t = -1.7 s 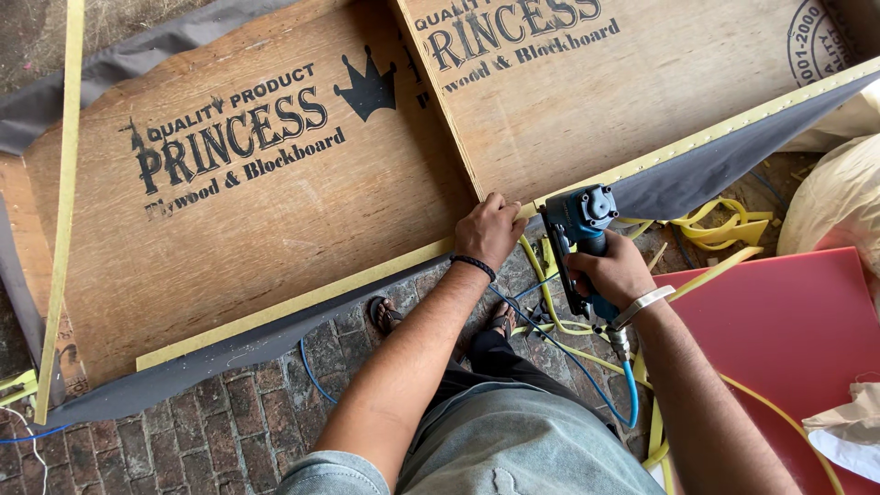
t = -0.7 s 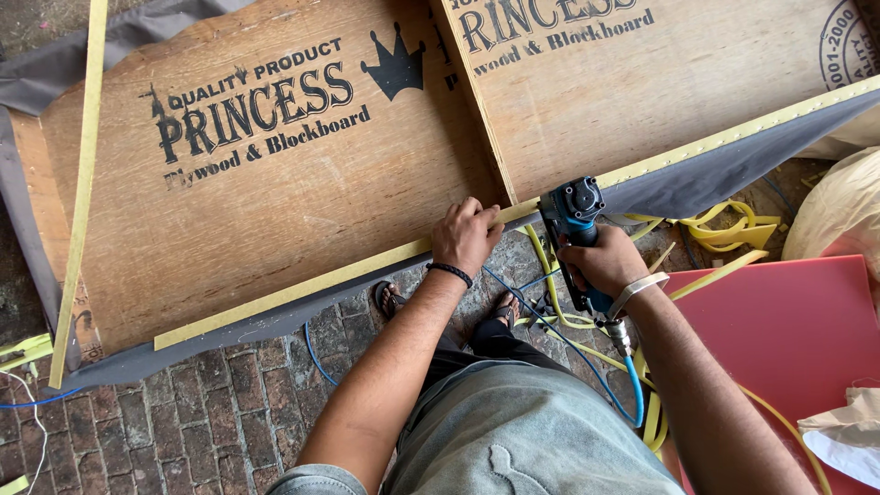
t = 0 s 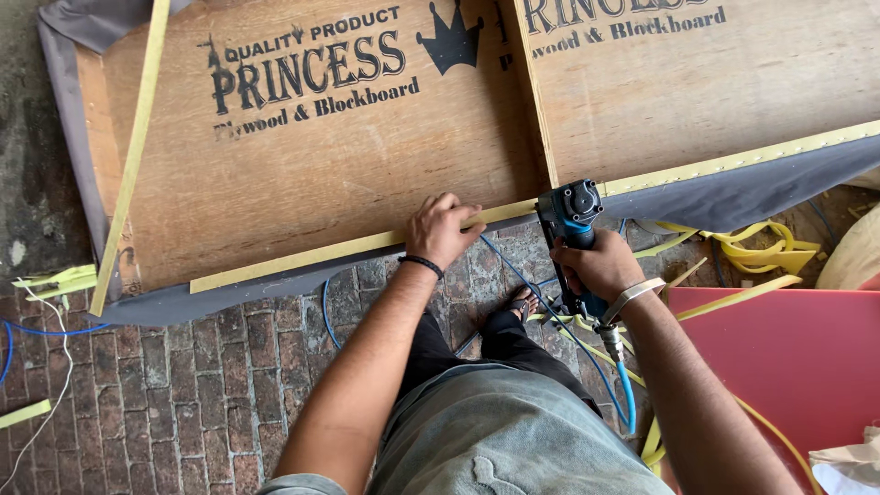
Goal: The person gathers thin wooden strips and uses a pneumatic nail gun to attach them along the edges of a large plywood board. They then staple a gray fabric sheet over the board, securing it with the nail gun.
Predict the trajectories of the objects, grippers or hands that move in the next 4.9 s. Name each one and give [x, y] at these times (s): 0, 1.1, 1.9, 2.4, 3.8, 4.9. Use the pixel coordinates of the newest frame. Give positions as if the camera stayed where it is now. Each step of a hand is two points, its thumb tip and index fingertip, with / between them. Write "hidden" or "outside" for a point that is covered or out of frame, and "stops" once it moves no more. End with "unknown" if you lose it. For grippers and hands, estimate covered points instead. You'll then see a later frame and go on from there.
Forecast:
blue pneumatic staple gun: [573, 238] [491, 261] [432, 270] [399, 280] [347, 303] [291, 315]
thin yellow strip: [366, 243] [400, 243] [409, 235] [395, 240] [410, 243] [369, 251]
left hand: [479, 228]/[473, 213] [453, 238]/[453, 219] [398, 246]/[397, 230] [386, 253]/[385, 234] [326, 274]/[331, 256] [262, 288]/[260, 272]
right hand: [555, 254]/[560, 260] [480, 276]/[494, 290] [422, 281]/[433, 294] [394, 291]/[406, 304] [342, 316]/[350, 323] [287, 326]/[297, 336]

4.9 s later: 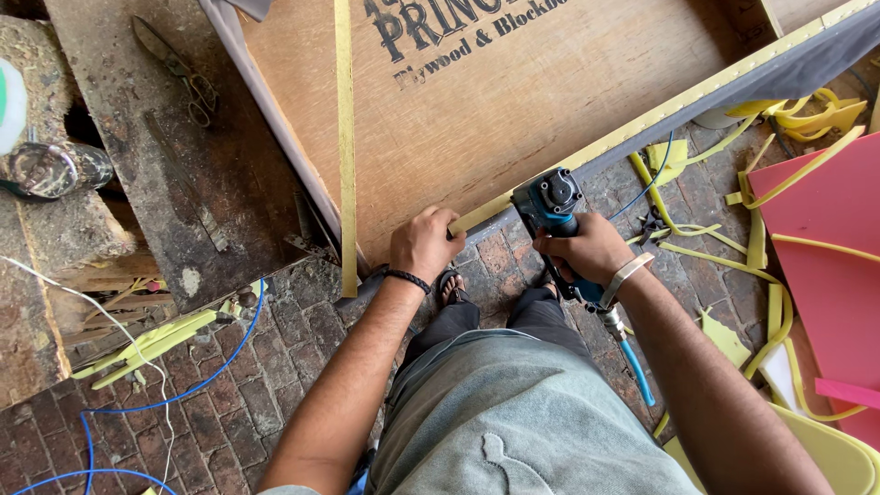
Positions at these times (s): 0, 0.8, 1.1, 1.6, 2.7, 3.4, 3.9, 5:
blue pneumatic staple gun: [557, 224] [521, 240] [505, 245] [507, 249] [516, 110] [512, 129] [526, 135] [492, 269]
thin yellow strip: [345, 89] [345, 89] [345, 89] [345, 89] [356, 99] [332, 247] [314, 313] [302, 311]
left hand: [461, 235]/[452, 221] [457, 235]/[450, 220] [413, 217]/[422, 198] [411, 218]/[419, 198] [350, 184]/[353, 169] [394, 165]/[381, 148] [429, 238]/[427, 218] [442, 249]/[440, 235]
right hand: [537, 246]/[548, 255] [504, 264]/[522, 276] [491, 268]/[513, 283] [492, 272]/[513, 281] [445, 147]/[445, 121] [385, 183]/[377, 185] [517, 159]/[529, 107] [491, 286]/[510, 298]

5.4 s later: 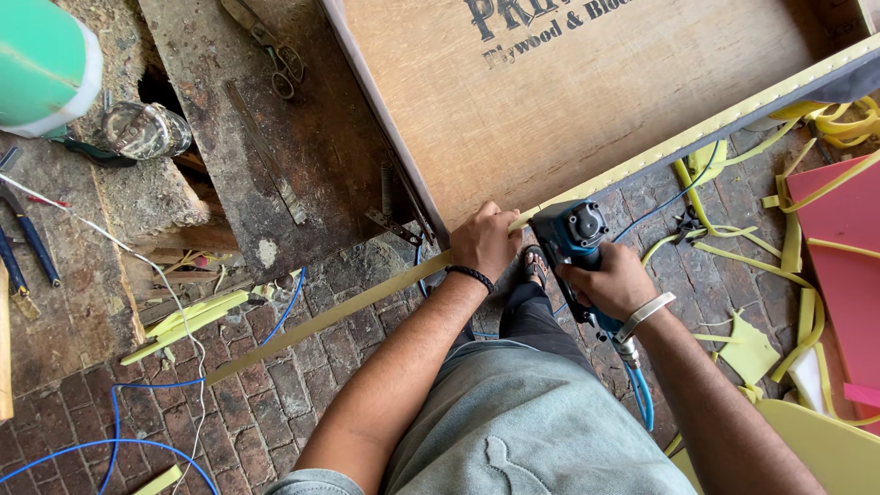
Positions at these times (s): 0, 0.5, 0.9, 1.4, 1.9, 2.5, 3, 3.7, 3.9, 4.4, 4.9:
blue pneumatic staple gun: [579, 254] [550, 263] [538, 264] [511, 277] [507, 277] [503, 276] [524, 273] [593, 193] [604, 185] [685, 119] [688, 51]
thin yellow strip: [371, 294] [382, 283] [352, 299] [362, 295] [355, 303] [357, 298] [362, 294] [385, 279] stops
left hand: [519, 230]/[518, 219] [473, 248]/[473, 235] [478, 248]/[476, 230] [466, 256]/[461, 240] [467, 252]/[461, 242] [457, 257]/[448, 222] [444, 266]/[426, 245] [536, 236]/[518, 184] [551, 224]/[538, 159] [602, 231]/[599, 169] [596, 183]/[586, 128]
right hand: [562, 272]/[581, 286] [537, 281]/[560, 290] [524, 280]/[541, 295] [503, 292]/[527, 303] [499, 291]/[517, 299] [498, 295]/[518, 301] [519, 295]/[537, 300] [592, 201]/[558, 186] [601, 203]/[563, 185] [669, 146]/[646, 132] [658, 81]/[633, 73]

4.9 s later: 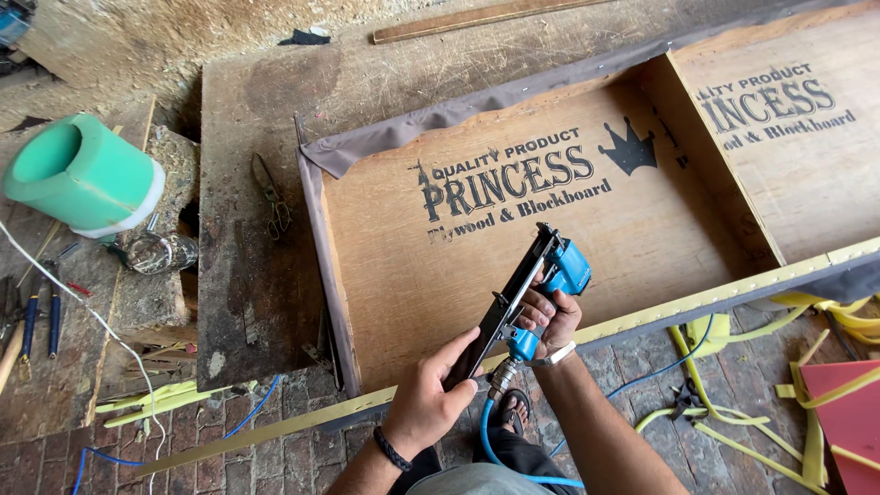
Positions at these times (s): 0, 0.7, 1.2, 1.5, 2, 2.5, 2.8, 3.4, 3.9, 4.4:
blue pneumatic staple gun: [536, 293] [500, 287] [452, 341] [429, 387] [438, 388] [423, 386] [457, 375] [451, 389] [435, 422] [444, 431]
thin yellow strip: [330, 412] [330, 412] [330, 412] [299, 416] [306, 416] [302, 414] [260, 435] [210, 337] [322, 390] [340, 394]
left hand: [470, 381]/[474, 328] [458, 297]/[484, 296] [356, 366]/[357, 359] [367, 394]/[364, 400] [377, 390]/[368, 393] [363, 394]/[351, 400] [373, 390]/[364, 396] [353, 370]/[344, 372] [326, 351]/[315, 351] [343, 368]/[342, 351]
right hand: [560, 292]/[540, 281] [513, 291]/[487, 287] [451, 370]/[456, 357] [441, 415]/[442, 388] [449, 417]/[460, 400] [439, 409]/[449, 390] [465, 405]/[478, 390] [454, 414]/[476, 412] [432, 454]/[450, 462] [438, 461]/[450, 467]

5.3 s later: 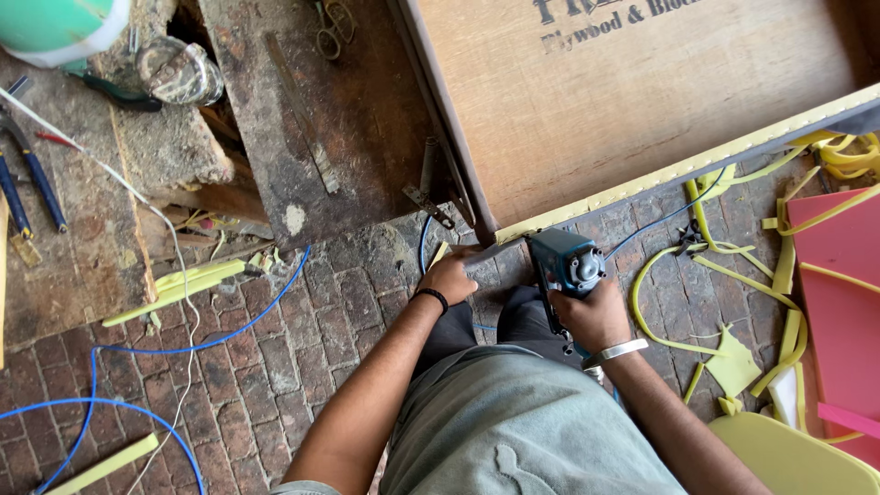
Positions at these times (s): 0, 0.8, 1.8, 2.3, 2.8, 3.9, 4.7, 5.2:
blue pneumatic staple gun: [568, 275] [720, 330] [839, 274] outside outside outside outside outside
gray fabric sheet: [797, 138] [648, 208] [662, 110] [773, 29] [761, 38] outside [736, 19] [712, 39]
left hand: [471, 284]/[467, 265] [494, 169]/[535, 175] [793, 187]/[841, 157] outside outside outside outside outside
right hand: [554, 294]/[555, 287] [695, 330]/[700, 320] [815, 277]/[814, 290] outside outside outside outside outside

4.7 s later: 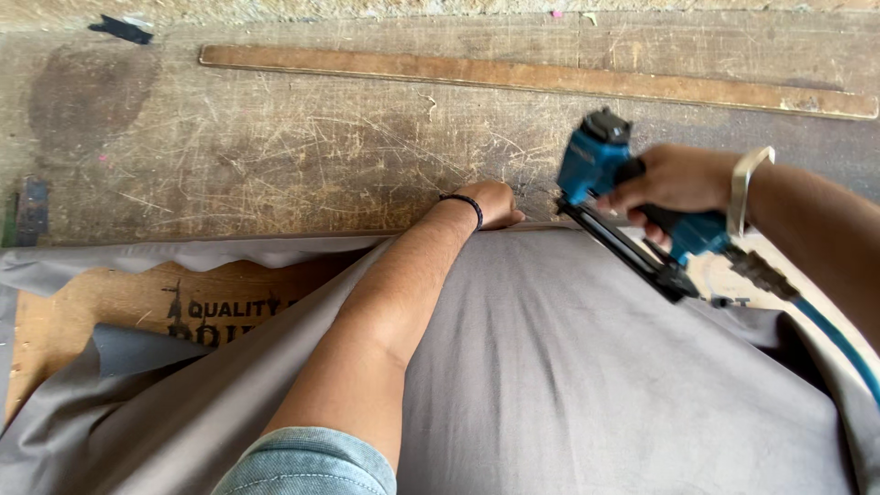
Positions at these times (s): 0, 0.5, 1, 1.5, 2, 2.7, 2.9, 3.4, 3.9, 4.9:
blue pneumatic staple gun: [633, 199] [577, 182] [560, 180] [543, 176] [445, 301] [297, 489] [299, 494] outside outside outside
gray fabric sheet: [550, 371] [542, 368] [515, 357] [479, 360] [438, 386] [316, 346] [311, 339] [237, 337] [277, 332] [331, 356]
left hand: [521, 218]/[500, 221] [498, 227]/[503, 229] [471, 216]/[452, 227] [356, 300]/[340, 285] [224, 459]/[228, 447] [2, 284]/outside [15, 263]/outside outside outside/[74, 491] [130, 464]/[123, 428]
right hand: [598, 205]/[615, 218] [553, 186]/[569, 206] [532, 191]/[549, 209] [520, 187]/[534, 197] [436, 347]/[454, 280] outside/[274, 485] outside/[279, 494] outside outside outside

